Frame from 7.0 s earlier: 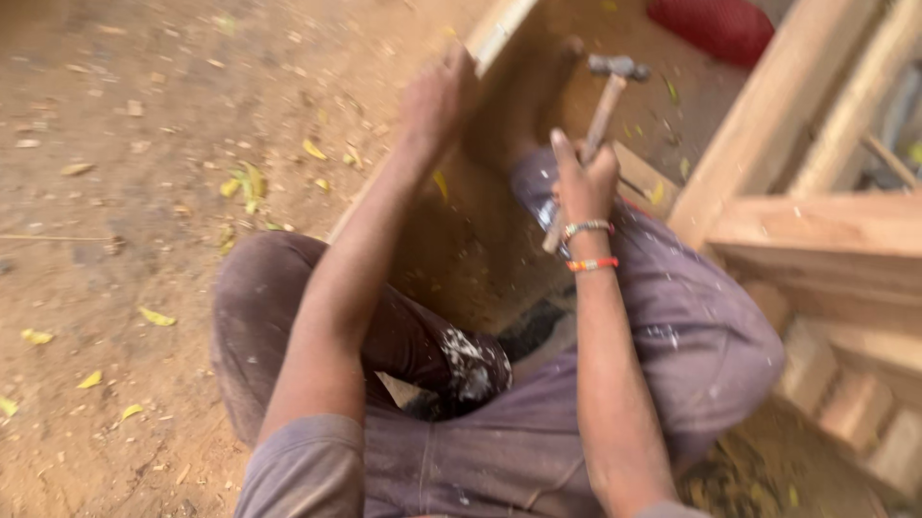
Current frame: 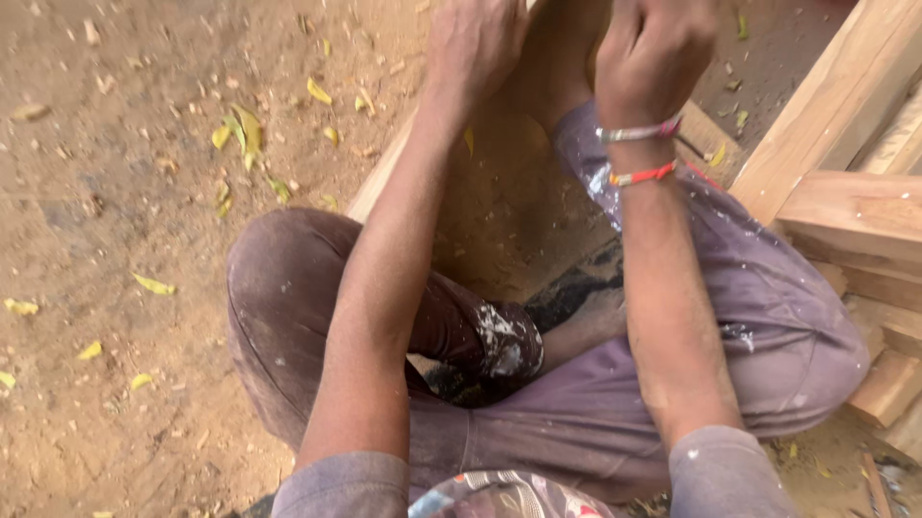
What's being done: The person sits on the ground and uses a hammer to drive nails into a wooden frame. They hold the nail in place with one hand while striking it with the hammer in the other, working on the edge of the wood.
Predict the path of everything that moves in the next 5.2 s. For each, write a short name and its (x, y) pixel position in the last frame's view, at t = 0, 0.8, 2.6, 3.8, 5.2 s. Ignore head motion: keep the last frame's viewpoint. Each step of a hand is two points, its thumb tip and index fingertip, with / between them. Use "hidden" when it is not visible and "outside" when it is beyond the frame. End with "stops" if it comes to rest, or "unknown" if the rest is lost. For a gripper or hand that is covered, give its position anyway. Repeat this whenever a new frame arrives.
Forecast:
right hand: outside/(648, 11) outside outside/(669, 28) outside/(692, 27) outside/(745, 42)

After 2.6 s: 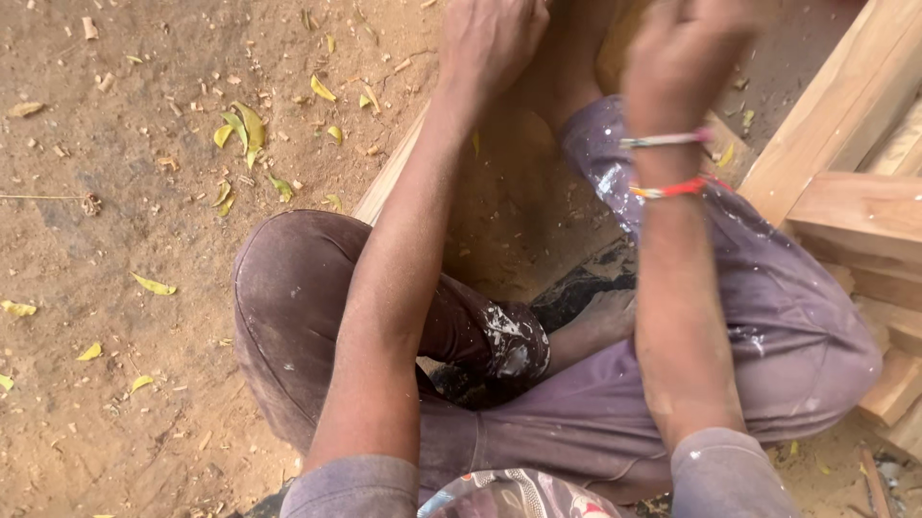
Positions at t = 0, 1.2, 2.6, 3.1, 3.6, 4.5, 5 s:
hammer with wooden handle: hidden hidden hidden (696, 24) hidden hidden (677, 13)
left hand: outside/(525, 5) outside/(530, 7) outside/(517, 11) (519, 12)/(499, 37) (524, 16)/(506, 34) (515, 12)/outside (510, 0)/outside
right hand: outside/(679, 27) outside/(701, 25) outside/(755, 41) (683, 6)/(676, 12) (703, 3)/(700, 4) unknown

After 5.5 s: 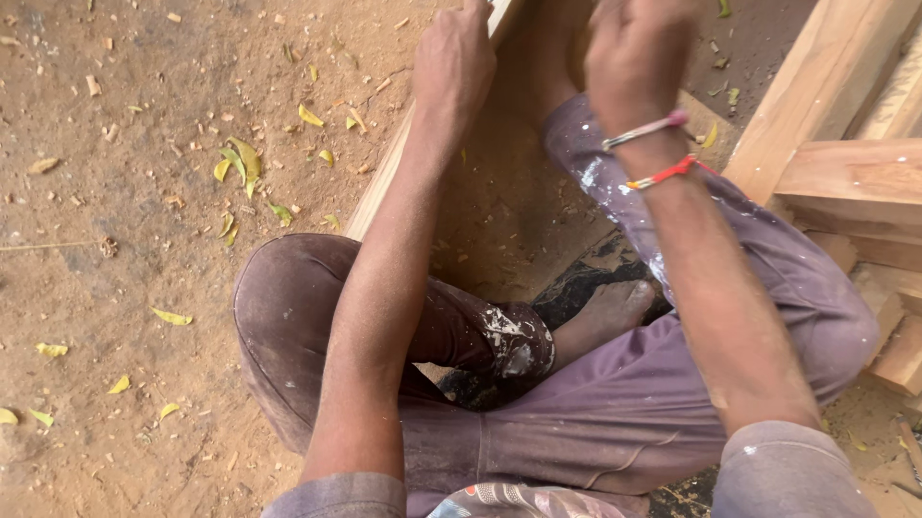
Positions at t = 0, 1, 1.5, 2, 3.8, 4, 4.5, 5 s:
left hand: (465, 25)/(475, 1) (466, 32)/(474, 22) (469, 26)/(481, 8) (464, 24)/(474, 2) (477, 25)/(478, 24) (483, 25)/(486, 27) (485, 32)/(490, 28) (475, 24)/(477, 17)
right hand: outside/(608, 12) (588, 49)/(583, 32) (602, 19)/(601, 10) outside/(792, 10) (587, 34)/(585, 17) (623, 18)/(631, 39) (603, 34)/(611, 46) outside/(733, 30)

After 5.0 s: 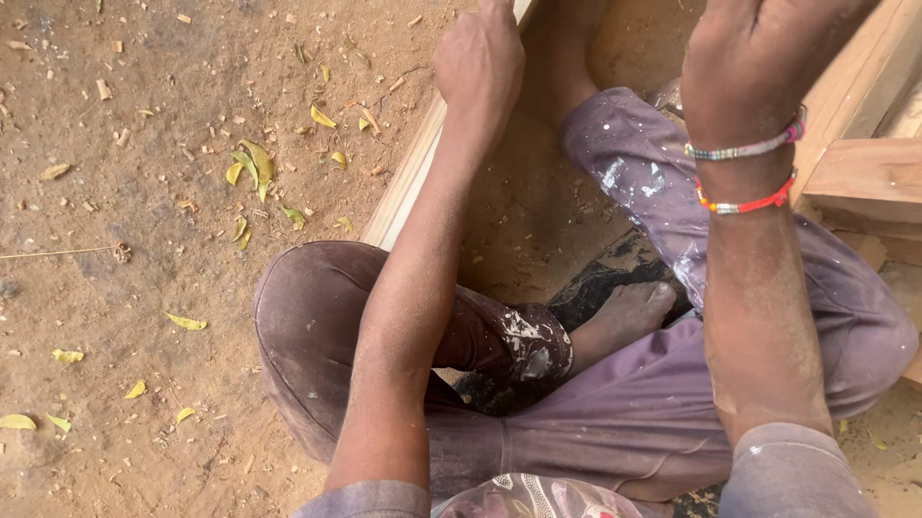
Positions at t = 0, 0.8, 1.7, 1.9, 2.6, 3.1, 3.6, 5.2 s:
hammer with wooden handle: hidden hidden (646, 155) (635, 162) (599, 179) outside hidden hidden
long metal nail: hidden hidden (494, 4) outside outside outside outside outside
left hand: (488, 16)/(491, 9) (478, 19)/(479, 28) (477, 28)/(461, 57) (485, 15)/(466, 56) outside/(492, 13) outside/(496, 21) outside/(500, 13) outside/(494, 23)

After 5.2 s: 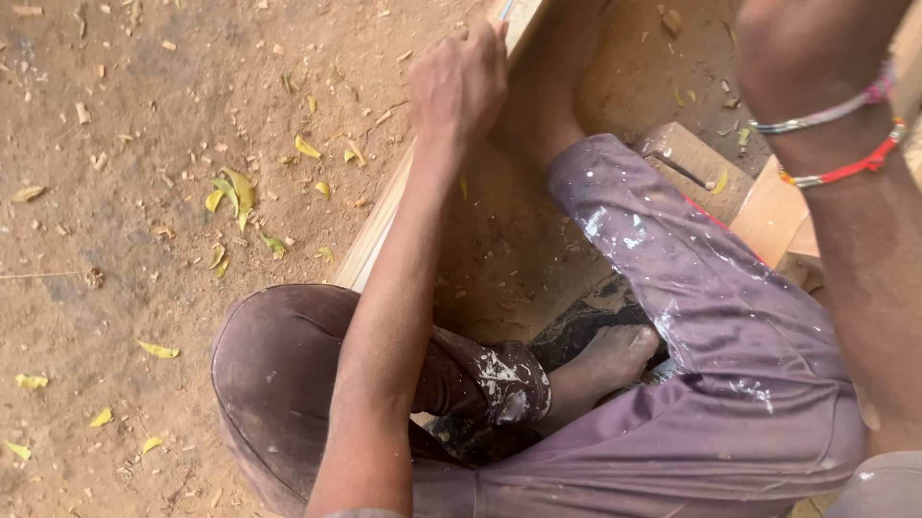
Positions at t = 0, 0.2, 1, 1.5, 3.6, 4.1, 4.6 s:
left hand: (500, 24)/(482, 63) (503, 24)/(482, 61) (509, 21)/(485, 58) (511, 20)/(487, 57) (516, 22)/(491, 50) (511, 17)/(487, 49) (496, 13)/(483, 44)
right hand: outside/(788, 26) outside/(767, 14) (791, 5)/(756, 35) outside/(717, 38) (676, 6)/outside unknown

